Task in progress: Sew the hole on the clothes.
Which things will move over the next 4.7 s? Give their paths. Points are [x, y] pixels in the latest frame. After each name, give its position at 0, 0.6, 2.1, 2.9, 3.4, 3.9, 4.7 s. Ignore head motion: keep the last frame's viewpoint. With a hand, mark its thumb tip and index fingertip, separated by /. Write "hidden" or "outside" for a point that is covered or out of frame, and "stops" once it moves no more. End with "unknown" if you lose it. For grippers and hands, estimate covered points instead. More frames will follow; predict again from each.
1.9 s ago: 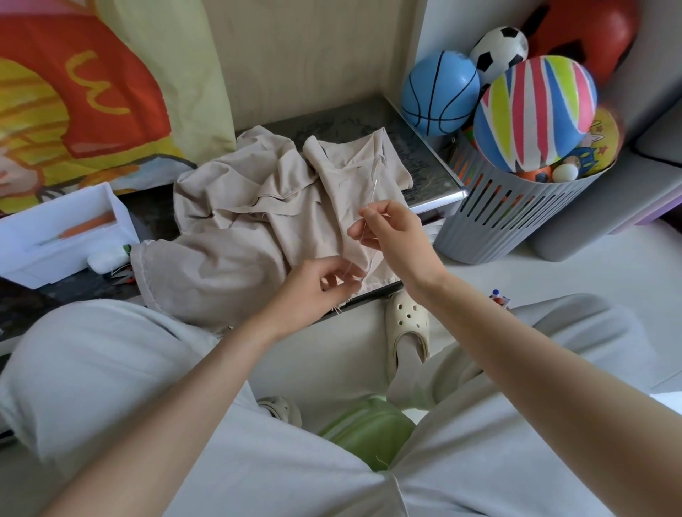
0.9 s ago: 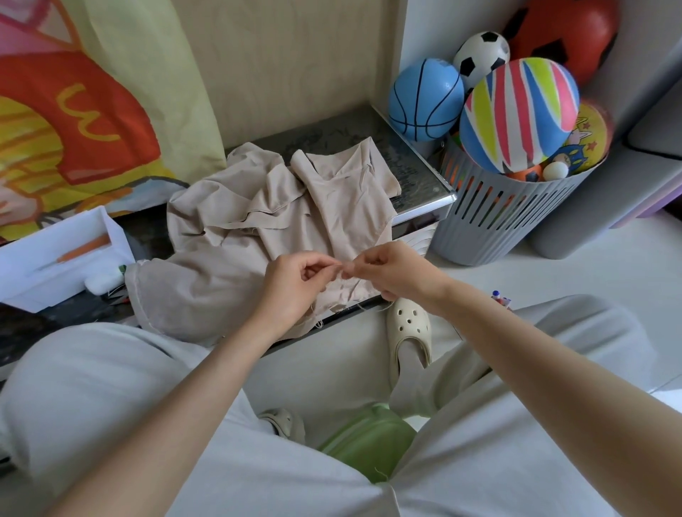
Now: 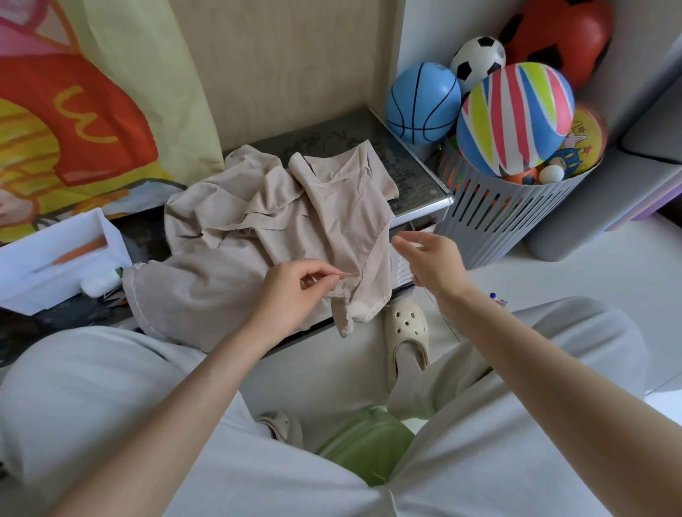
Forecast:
sewing needle with white thread: [399, 237] [363, 247] [387, 232] [337, 275] [366, 285] [365, 303] [339, 299]
left hand: [338, 279]/[348, 275] [330, 281]/[331, 264] [295, 281]/[298, 286] [306, 284]/[307, 287] [318, 304]/[317, 304] [317, 325]/[315, 325] [317, 319]/[314, 323]
right hand: [394, 235]/[394, 231] [341, 254]/[339, 271] [397, 225]/[380, 232] [334, 279]/[337, 282] [359, 295]/[362, 301] [360, 314]/[360, 317] [356, 298]/[336, 299]

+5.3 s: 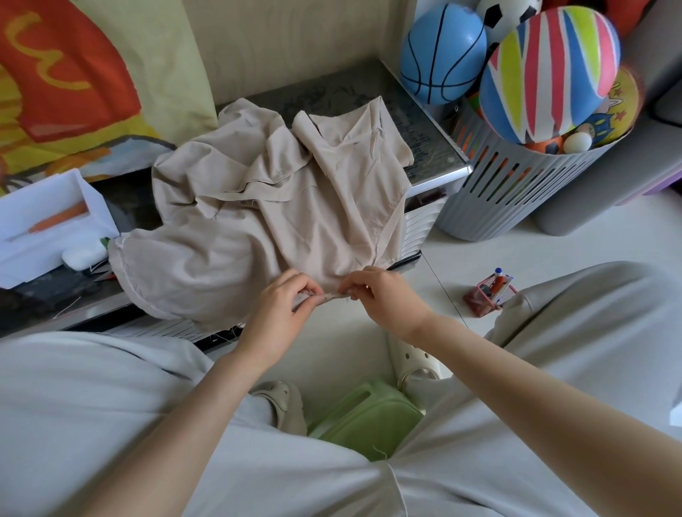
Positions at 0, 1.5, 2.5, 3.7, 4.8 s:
sewing needle with white thread: [341, 293] [331, 299] [331, 281] [313, 291] [319, 287]
right hand: [358, 287]/[339, 291] [354, 288]/[334, 297] [353, 271]/[336, 270] [327, 282]/[330, 283] [337, 295]/[325, 295]

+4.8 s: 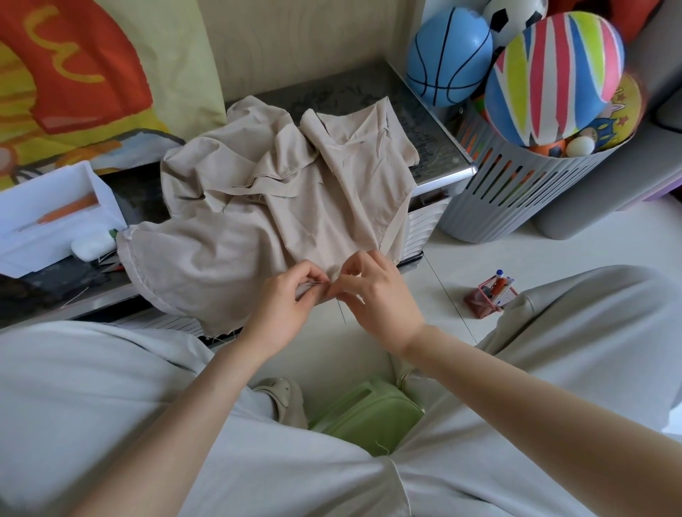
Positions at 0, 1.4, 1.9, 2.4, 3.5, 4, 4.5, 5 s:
sewing needle with white thread: [324, 282] [325, 286] [340, 285] [381, 307] [375, 284] [358, 220] [373, 259] [329, 273]
left hand: [319, 286]/[327, 286] [316, 278]/[317, 280] [313, 275]/[313, 277] [313, 277]/[313, 278] [318, 284]/[319, 286] [318, 285]/[318, 287] [315, 278]/[314, 282] [315, 279]/[317, 281]
right hand: [342, 291]/[330, 290] [327, 285]/[332, 292] [350, 288]/[349, 300] [379, 314]/[375, 316] [371, 285]/[371, 290] [348, 228]/[349, 237] [358, 260]/[346, 287] [324, 279]/[324, 291]

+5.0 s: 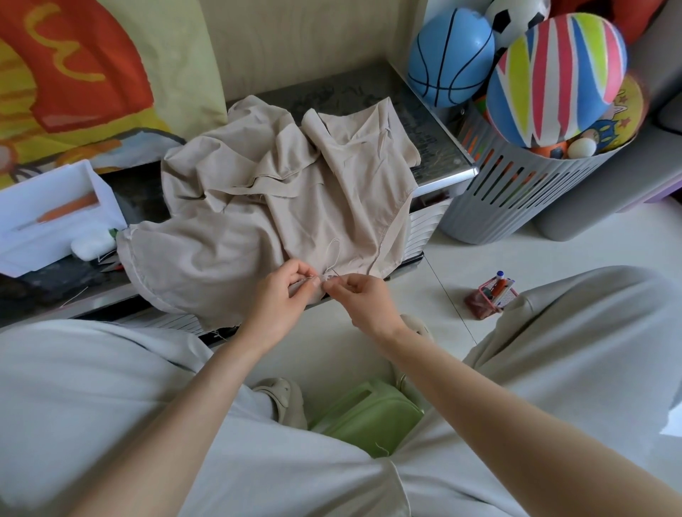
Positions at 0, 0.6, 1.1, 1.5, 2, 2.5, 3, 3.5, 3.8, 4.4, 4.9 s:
beige garment: [276, 209] [276, 212] [276, 212] [275, 212] [275, 212] [272, 213] [270, 210] [278, 210] [279, 207] [294, 205] [292, 204]
sewing needle with white thread: [330, 274] [382, 290] [340, 273] [358, 299] [374, 293] [348, 256] [360, 257] [370, 268] [380, 264] [372, 273] [369, 279]
left hand: [316, 280]/[318, 282] [314, 277]/[315, 281] [314, 279]/[315, 282] [314, 277]/[315, 282] [314, 280]/[317, 284] [325, 267]/[323, 272] [326, 268]/[322, 276] [337, 283]/[335, 288] [343, 275]/[340, 284] [359, 262]/[360, 269] [351, 266]/[350, 267]
right hand: [325, 280]/[325, 292] [383, 300]/[364, 307] [320, 281]/[324, 291] [359, 302]/[365, 312] [371, 299]/[368, 303] [335, 263]/[345, 278] [356, 260]/[360, 278] [364, 267]/[366, 283] [375, 259]/[377, 270] [383, 283]/[378, 284] [372, 286]/[368, 288]

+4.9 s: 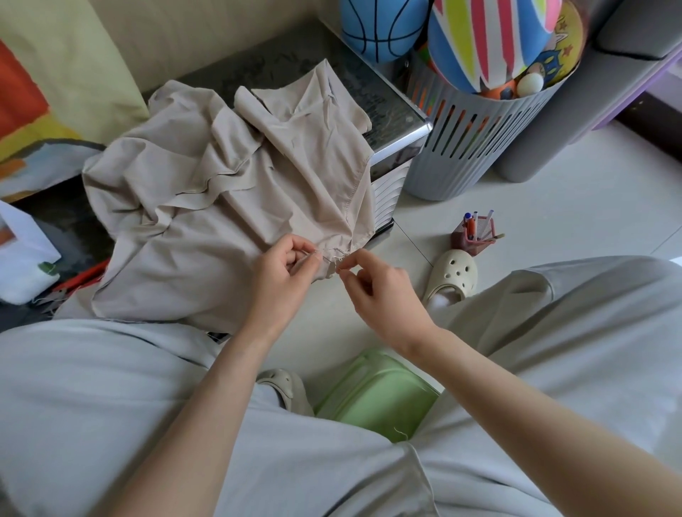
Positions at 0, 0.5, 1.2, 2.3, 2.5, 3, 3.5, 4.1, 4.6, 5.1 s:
beige garment: [240, 198] [241, 198] [238, 199] [224, 212] [223, 211] [228, 204] [231, 199] stops
sewing needle with white thread: [339, 262] [334, 261] [323, 254] [317, 247] [305, 224] [357, 197] [369, 259] [352, 253] [346, 252] [348, 247]
left hand: [318, 252]/[317, 253] [316, 256]/[315, 257] [308, 246]/[309, 246] [311, 259]/[313, 262] [308, 264]/[310, 263] [302, 268]/[303, 271] [309, 268]/[309, 269] [310, 269]/[310, 271] [318, 272]/[316, 276] [320, 272]/[316, 276]
right hand: [344, 268]/[340, 272] [336, 266]/[333, 268] [342, 270]/[321, 260] [319, 235]/[310, 259] [315, 247]/[311, 262] [361, 198]/[361, 204] [354, 279]/[356, 280] [355, 249]/[350, 269] [358, 261]/[343, 265] [347, 250]/[347, 270]

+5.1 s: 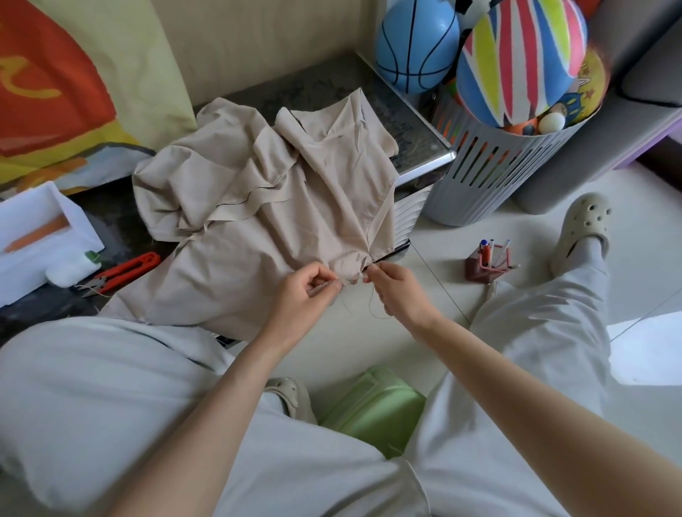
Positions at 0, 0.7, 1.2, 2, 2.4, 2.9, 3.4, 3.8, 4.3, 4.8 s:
sewing needle with white thread: [369, 261] [425, 257] [374, 267] [412, 225] [392, 240] [387, 257] [382, 249] [373, 229] [371, 247] [364, 282]
left hand: [340, 283]/[337, 285] [344, 298]/[343, 303] [342, 294]/[339, 300] [342, 291]/[338, 300] [341, 292]/[338, 299] [347, 287]/[338, 289] [340, 284]/[334, 288] [342, 277]/[337, 285] [328, 270]/[327, 271] [344, 285]/[346, 285]
right hand: [368, 264]/[367, 283] [425, 274]/[420, 288] [365, 277]/[362, 286] [398, 234]/[404, 250] [391, 250]/[373, 258] [373, 262]/[377, 273] [383, 248]/[383, 258] [364, 261]/[359, 240] [353, 258]/[359, 265] [359, 288]/[371, 291]

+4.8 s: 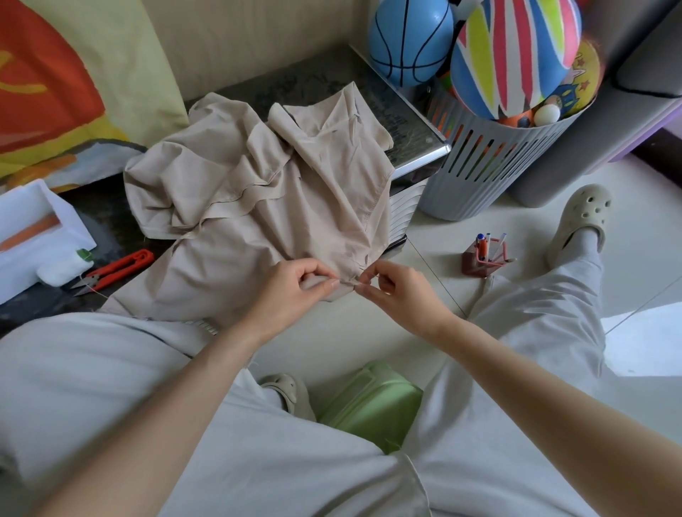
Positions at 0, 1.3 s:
sewing needle with white thread: [359, 277] [349, 268]
left hand: [339, 280]/[341, 280] [325, 271]/[330, 270]
right hand: [354, 283]/[366, 286] [354, 262]/[345, 268]

